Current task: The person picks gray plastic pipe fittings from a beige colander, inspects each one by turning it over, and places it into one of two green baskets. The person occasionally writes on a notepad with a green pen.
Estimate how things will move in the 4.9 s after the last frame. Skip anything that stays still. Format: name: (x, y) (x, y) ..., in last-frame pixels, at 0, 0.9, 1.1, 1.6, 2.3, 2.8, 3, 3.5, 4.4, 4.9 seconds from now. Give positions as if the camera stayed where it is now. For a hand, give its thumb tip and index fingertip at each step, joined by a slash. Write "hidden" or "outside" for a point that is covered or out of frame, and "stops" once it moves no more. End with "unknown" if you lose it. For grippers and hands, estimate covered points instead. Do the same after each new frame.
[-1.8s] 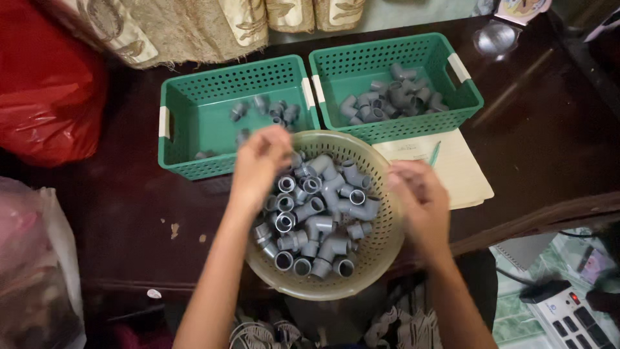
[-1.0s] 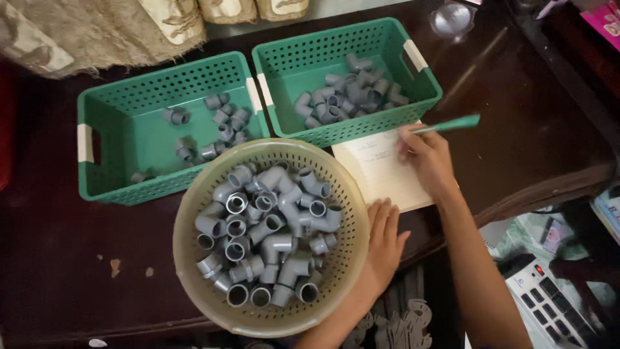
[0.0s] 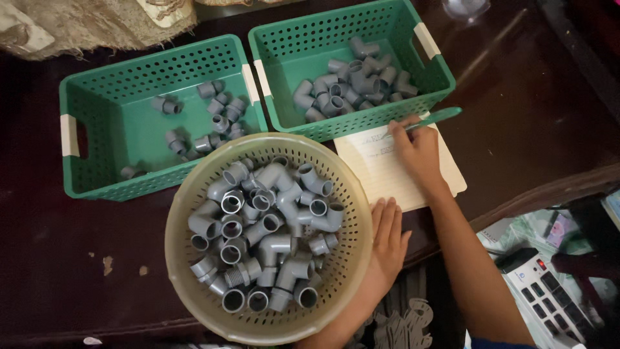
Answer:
green pen: (426, 120) (368, 209) (321, 239) stops
gray plastic elbow pipe fitting: (314, 205) (314, 205) (314, 205) (305, 209) (271, 226) (269, 230) (269, 230) (272, 232) (271, 227) (272, 226)
left hand: (409, 230)/(398, 208) outside (300, 327)/(311, 296) (262, 226)/(260, 200) (271, 243)/(261, 213) (266, 243)/(258, 226) (268, 242)/(257, 226) (269, 246)/(260, 230) (271, 244)/(267, 219) (265, 243)/(265, 227)
right hand: (393, 123)/(393, 133) (412, 167)/(400, 143) (356, 187)/(341, 169) (313, 212)/(321, 199) (287, 231)/(287, 198) (286, 233)/(284, 200) stops

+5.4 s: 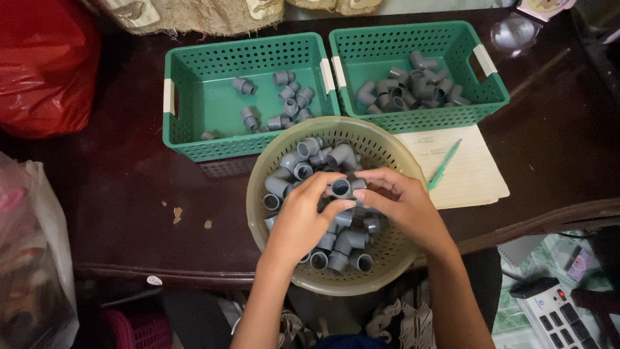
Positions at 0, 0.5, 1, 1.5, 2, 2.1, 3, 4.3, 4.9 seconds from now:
left hand: (348, 200)/(347, 175) (353, 202)/(352, 173) (351, 205)/(356, 176) (356, 208)/(362, 178) (353, 207)/(361, 180) (353, 207)/(360, 180) (342, 209)/(351, 184) (344, 204)/(348, 175) (344, 208)/(347, 184)
right hand: (358, 195)/(356, 174) (359, 196)/(354, 174) (358, 201)/(351, 176) (355, 207)/(350, 183) (356, 205)/(352, 177) (354, 205)/(352, 176) (352, 213)/(348, 183) (358, 207)/(355, 180) (353, 211)/(350, 182)

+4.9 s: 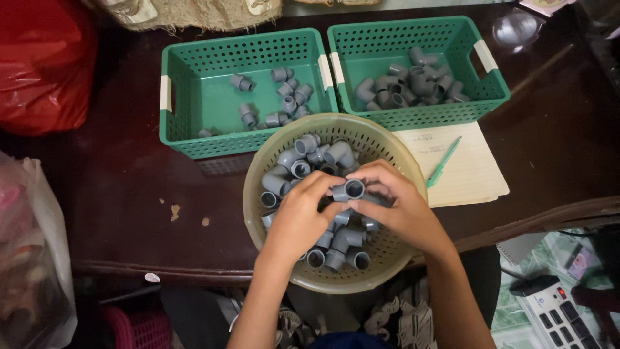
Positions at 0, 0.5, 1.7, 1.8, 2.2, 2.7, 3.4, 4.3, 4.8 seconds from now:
left hand: (342, 206)/(345, 182) (341, 203)/(345, 180) (342, 212)/(342, 191) (341, 209)/(342, 188) (344, 198)/(342, 174) (345, 199)/(340, 180) (348, 200)/(341, 179) (348, 191)/(339, 166) (351, 198)/(346, 159)
right hand: (351, 209)/(348, 180) (353, 212)/(355, 185) (350, 216)/(342, 191) (352, 213)/(343, 187) (357, 204)/(355, 171) (356, 205)/(356, 179) (356, 204)/(355, 177) (359, 190)/(356, 169) (365, 188)/(359, 167)

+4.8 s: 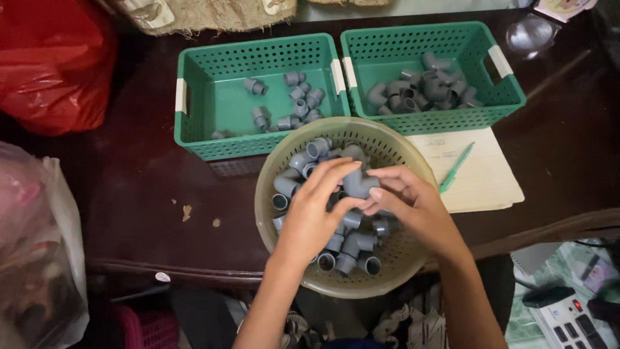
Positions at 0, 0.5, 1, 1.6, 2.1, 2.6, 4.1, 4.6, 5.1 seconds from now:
gray plastic elbow pipe fitting: (358, 184) (359, 183) (358, 184) (358, 186) (357, 188) (359, 190) (362, 191) (364, 188) (370, 191)
left hand: (363, 201)/(359, 162) (362, 201)/(356, 159) (364, 204)/(355, 160) (362, 204)/(352, 162) (362, 208)/(352, 166) (364, 209)/(353, 169) (358, 210)/(354, 171) (362, 207)/(356, 166) (368, 206)/(370, 177)
right hand: (377, 192)/(371, 171) (380, 192)/(369, 172) (377, 193)/(368, 172) (381, 192)/(369, 178) (375, 194)/(371, 178) (377, 195)/(372, 181) (373, 202)/(370, 185) (387, 186)/(372, 173) (393, 173)/(367, 177)

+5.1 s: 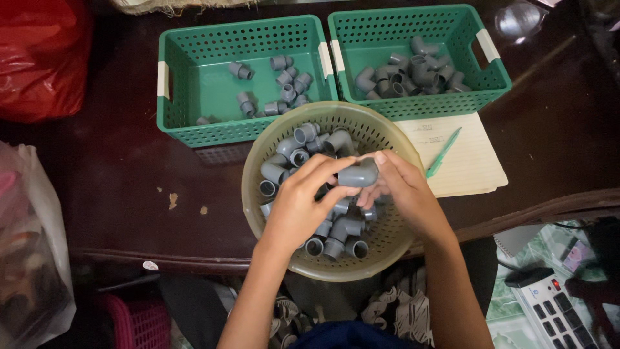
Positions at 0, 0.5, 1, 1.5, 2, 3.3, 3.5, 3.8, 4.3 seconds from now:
left hand: (354, 189)/(356, 159) (356, 194)/(361, 168) (353, 190)/(356, 167) (346, 185)/(344, 165) (345, 185)/(347, 164) (338, 187)/(342, 168) stops
right hand: (381, 156)/(355, 161) (367, 182)/(350, 170) (361, 189)/(356, 162) (358, 187)/(356, 155) (358, 187)/(357, 157) stops

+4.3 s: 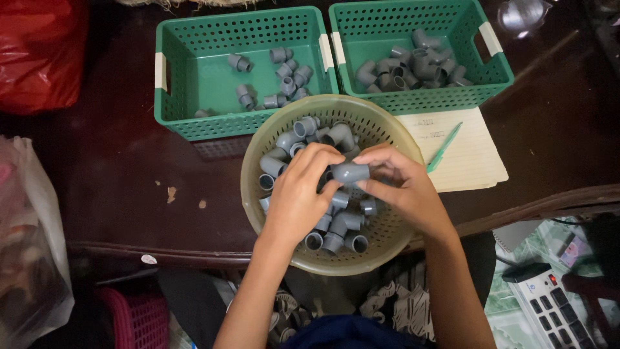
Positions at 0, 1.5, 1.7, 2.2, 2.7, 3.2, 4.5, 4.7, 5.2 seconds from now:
left hand: (337, 182)/(343, 163) (353, 190)/(348, 147) (355, 192)/(348, 147) (353, 192)/(346, 146) (350, 189)/(345, 147) (353, 194)/(344, 155) (351, 190)/(358, 164) (361, 193)/(354, 152) (354, 179)/(353, 152)
right hand: (358, 186)/(357, 160) (369, 171)/(367, 143) (370, 169)/(367, 143) (367, 173)/(364, 144) (360, 179)/(363, 154) (365, 177)/(361, 147) (372, 166)/(362, 155) (369, 172)/(361, 153) (375, 157)/(362, 150)

